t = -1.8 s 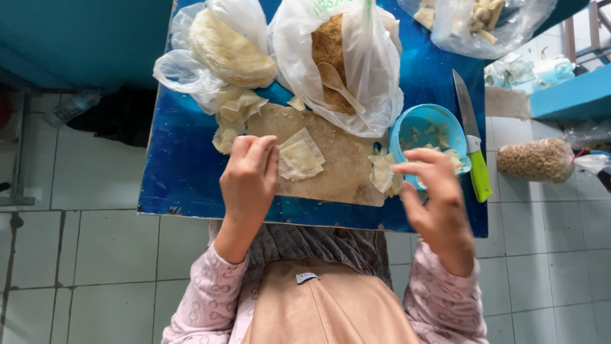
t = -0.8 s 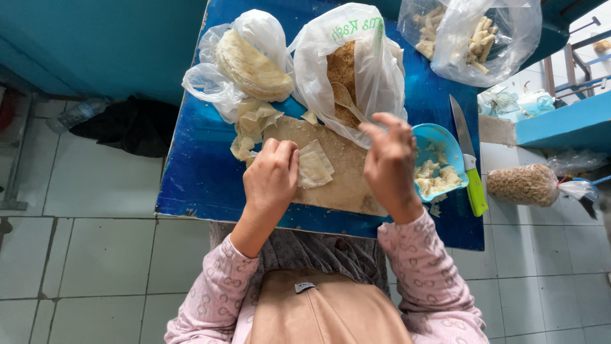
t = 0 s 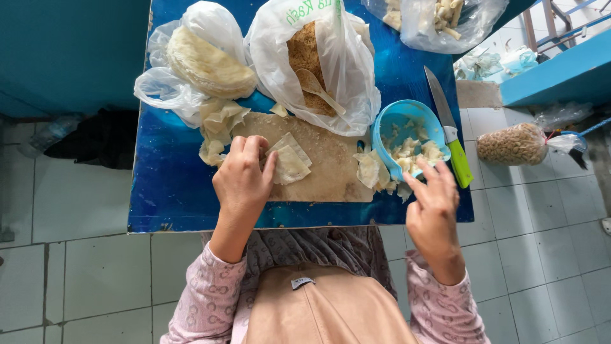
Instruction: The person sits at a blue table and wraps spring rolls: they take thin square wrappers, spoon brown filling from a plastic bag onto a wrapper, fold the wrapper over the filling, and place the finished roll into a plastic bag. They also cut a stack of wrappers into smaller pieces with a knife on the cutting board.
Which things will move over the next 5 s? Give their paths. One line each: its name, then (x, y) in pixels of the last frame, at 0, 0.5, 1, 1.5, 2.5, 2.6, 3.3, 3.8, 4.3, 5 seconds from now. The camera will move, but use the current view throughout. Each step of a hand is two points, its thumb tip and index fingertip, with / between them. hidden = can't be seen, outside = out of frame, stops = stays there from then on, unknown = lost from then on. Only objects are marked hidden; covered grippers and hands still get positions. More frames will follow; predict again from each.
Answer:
clear plastic spoon: (318, 90) (318, 90) (318, 90) (318, 90) (307, 82) (308, 80) (310, 85) (325, 83) (315, 94) (314, 111)
left hand: (276, 153)/(264, 147) (276, 153)/(265, 147) (282, 151)/(272, 148) (288, 159)/(280, 156) (274, 151)/(267, 142) (271, 149)/(264, 136) (267, 152)/(260, 150) (267, 152)/(262, 152) (270, 150)/(266, 151) (267, 130)/(261, 131)
right hand: (422, 197)/(407, 176) (405, 184)/(407, 177) (337, 162)/(314, 142) (332, 165)/(300, 137) (319, 88)/(317, 85) (322, 81)/(317, 80) (329, 76)/(323, 77) (359, 90)/(353, 87) (337, 88)/(331, 89) (355, 110)/(347, 106)

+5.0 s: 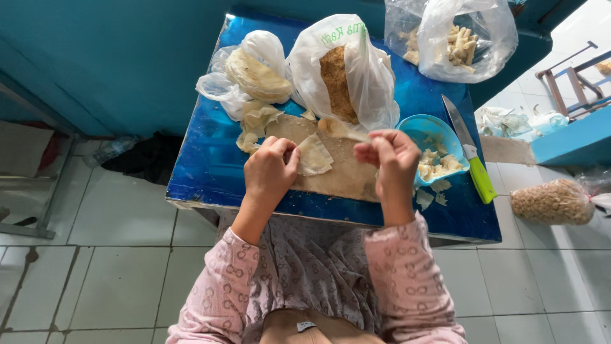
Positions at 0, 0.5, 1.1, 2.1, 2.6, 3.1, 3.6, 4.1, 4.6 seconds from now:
clear plastic spoon: (342, 131) (331, 165) (345, 112) (344, 122) stops
left hand: (299, 149)/(294, 150) (301, 152)/(299, 153) (307, 155)/(307, 155) (311, 161)/(306, 162) (300, 178)/(307, 160) (306, 165)/(309, 162) (311, 159)/(306, 158) (307, 169)/(305, 165) (297, 170)/(305, 161)
right hand: (379, 137)/(371, 134) (352, 181)/(351, 176) (360, 130)/(360, 113) (325, 162)/(329, 157) (322, 165)/(326, 164) (319, 171)/(320, 164) (319, 167)/(321, 163) (321, 169)/(325, 168) (322, 174)/(317, 162)

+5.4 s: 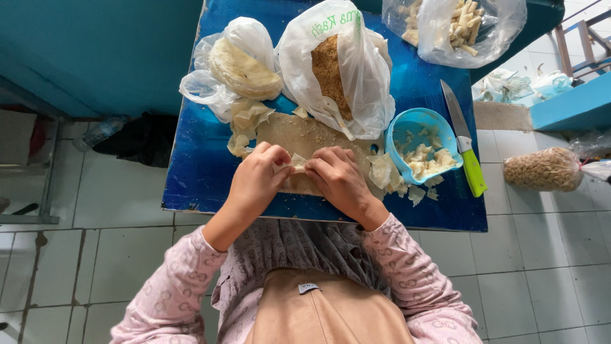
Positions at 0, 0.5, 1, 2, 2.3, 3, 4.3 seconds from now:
small wrapper for a spring roll: (298, 164) (300, 164) (298, 162) (586, 1) hidden hidden hidden
stack of pale wrappers: (244, 71) (244, 71) (244, 71) (244, 71) (244, 71) (222, 57) (299, 192)
left hand: (291, 170)/(287, 164) (290, 184)/(291, 162) (297, 184)/(289, 157) (251, 174)/(234, 147) (257, 171)/(243, 145) (253, 112)/(245, 95) (287, 190)/(298, 168)
right hand: (309, 174)/(309, 167) (312, 171)/(308, 162) (308, 178)/(302, 160) outside (355, 48)/(354, 46) (240, 74)/(225, 26) (321, 168)/(310, 132)

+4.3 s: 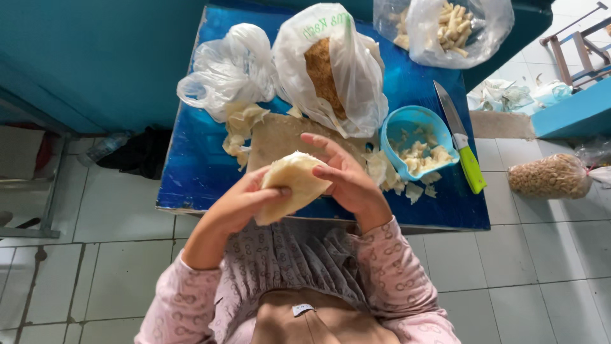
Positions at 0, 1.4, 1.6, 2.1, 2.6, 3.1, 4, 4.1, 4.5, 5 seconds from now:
knife with green handle: (459, 139) (473, 137) (338, 172) (311, 165) (313, 165) (311, 158) (309, 158) (298, 139) (332, 209) (482, 145)
stack of pale wrappers: (291, 185) (310, 144) stops
cut wedge of stacked wrappers: hidden hidden hidden hidden hidden hidden hidden hidden (284, 162) (232, 174)
left hand: (283, 193)/(295, 173) (238, 121)/(241, 110) (226, 119)/(231, 109) (261, 128)/(259, 116) (296, 136)/(287, 115) (301, 130)/(288, 108) (297, 124)/(285, 101) (296, 125)/(285, 102) (286, 127)/(270, 105) (230, 143)/(226, 127)
right hand: (316, 171)/(306, 137) (456, 176)/(477, 148) (352, 205)/(353, 173) (321, 205)/(320, 171) (325, 208)/(326, 174) (317, 188)/(316, 155) (316, 191)/(314, 156) (309, 177)/(307, 141) (348, 252)/(349, 221) (475, 191)/(490, 158)

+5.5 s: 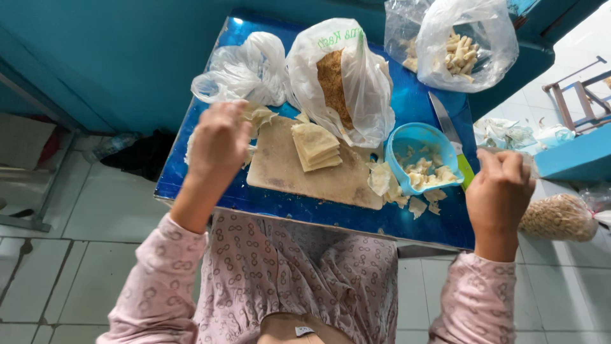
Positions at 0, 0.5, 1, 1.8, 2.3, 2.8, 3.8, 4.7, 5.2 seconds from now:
stack of pale wrappers: (316, 147) (308, 139) (280, 149) (285, 154) (222, 132) (212, 136) stops
thin folded wrapper piece: hidden hidden hidden hidden hidden hidden hidden (352, 161) (334, 163)
thin translucent wrapper: hidden hidden hidden hidden (318, 129) (270, 165) (300, 137) (296, 158) (300, 167)
left hand: (246, 126)/(243, 106) (280, 151)/(276, 138) (250, 126)/(298, 127) (281, 148)/(286, 126) (226, 128)/(214, 109) (252, 139)/(274, 133) (286, 147)/(288, 143) (286, 149)/(289, 148) (287, 156)/(295, 155)
right hand: (475, 170)/(469, 152) (314, 161)/(318, 140) (320, 145)/(301, 135) (312, 136)/(306, 139) (335, 115)/(328, 119) (288, 169)/(279, 161) (315, 136)/(322, 133) (358, 153)/(356, 148) (343, 173)/(343, 164)

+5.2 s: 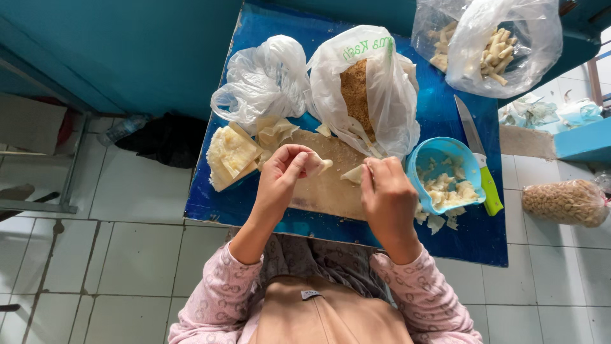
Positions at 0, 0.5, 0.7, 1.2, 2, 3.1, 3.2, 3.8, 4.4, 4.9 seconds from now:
thin translucent wrapper: (316, 165) (321, 182) (314, 180) (303, 179) (306, 182) (351, 159) (336, 173) (315, 176) (320, 180) (320, 180)
left hand: (303, 154)/(311, 152) (306, 181)/(305, 177) (302, 184)/(298, 175) (301, 192)/(288, 170) (285, 185)/(285, 171) (343, 164)/(340, 150) (325, 167)/(320, 153) (296, 185)/(295, 170) (314, 213)/(309, 187) (312, 199)/(306, 192)
right hand: (361, 173)/(361, 164) (334, 177)/(333, 165) (330, 179)/(331, 163) (314, 187)/(313, 180) (318, 174)/(321, 171) (384, 182)/(385, 178) (389, 182)/(390, 178) (322, 191)/(318, 179) (417, 215)/(425, 198) (424, 213)/(433, 206)

